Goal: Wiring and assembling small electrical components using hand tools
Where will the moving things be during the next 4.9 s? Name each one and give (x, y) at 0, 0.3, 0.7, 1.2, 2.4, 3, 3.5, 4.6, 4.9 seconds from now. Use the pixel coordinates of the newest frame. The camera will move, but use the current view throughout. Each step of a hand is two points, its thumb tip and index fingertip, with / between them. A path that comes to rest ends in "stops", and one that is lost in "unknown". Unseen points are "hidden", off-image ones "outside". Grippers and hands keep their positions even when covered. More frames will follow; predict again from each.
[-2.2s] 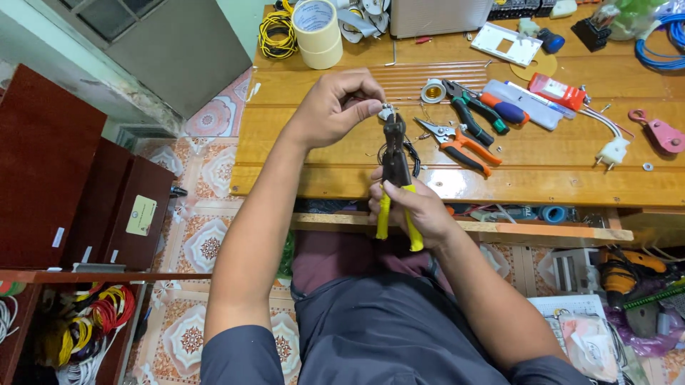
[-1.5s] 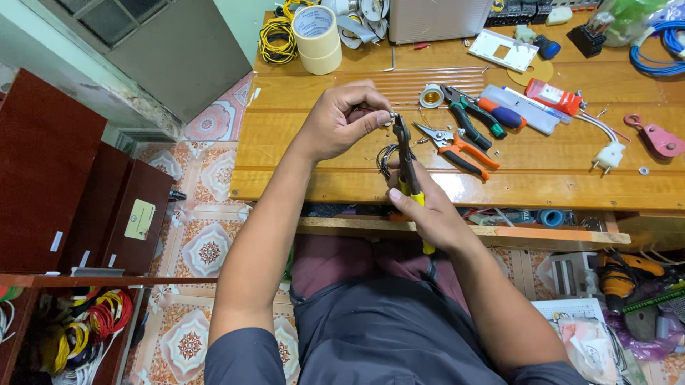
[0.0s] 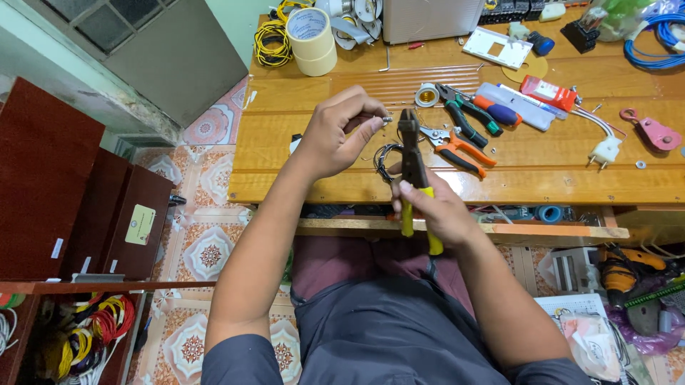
yellow-handled cutting pliers: (414, 176) (481, 139) (562, 120) stops
white lamp socket with metal stem and wires: (299, 141) (310, 129) (319, 119) (336, 112) (326, 96) (349, 101) (358, 131) (356, 134) (376, 124)
small white and metal socket insert: (384, 120) (381, 118) hidden hidden (385, 92) (390, 95) hidden hidden hidden
left hand: (382, 118)/(389, 119) (376, 112)/(386, 112) (392, 108)/(395, 108) (405, 112)/(406, 110) (387, 83)/(390, 81) (409, 88)/(414, 85) (425, 77)/(428, 71) (433, 76)/(431, 83) (438, 72)/(436, 80)
right hand: (401, 181)/(392, 179) (470, 164)/(487, 122) (530, 134)/(562, 101) (424, 121)/(424, 95) (400, 111)/(400, 99) (414, 89)/(413, 81) (429, 79)/(429, 73) (427, 89)/(428, 83) (433, 87)/(436, 81)

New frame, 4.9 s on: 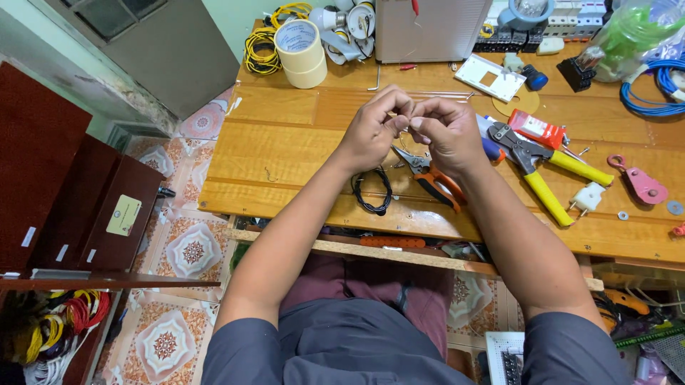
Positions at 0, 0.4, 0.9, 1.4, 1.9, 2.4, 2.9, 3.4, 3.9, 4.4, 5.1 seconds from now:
white lamp socket with metal stem and wires: (346, 156) (376, 145) (375, 156) (394, 140) (365, 118) (359, 117) (359, 120) (359, 120) (360, 119) (353, 116) (363, 124)
left hand: (410, 111)/(409, 118) (375, 93)/(380, 99) (357, 76)/(365, 81) (374, 79)/(369, 70) (346, 99)/(356, 93) (332, 102)/(341, 99) (329, 109)/(334, 111) (332, 111)/(339, 116) (331, 113)/(338, 120) (320, 109)/(325, 115) (336, 105)/(340, 98)
right hand: (410, 121)/(413, 116) (414, 116)/(417, 112) (393, 132)/(392, 108) (392, 138)/(377, 146) (396, 129)/(396, 111) (386, 137)/(381, 123) (385, 138)/(383, 124) (386, 136)/(384, 124) (390, 133)/(391, 117) (394, 133)/(397, 118) (390, 159)/(399, 131)

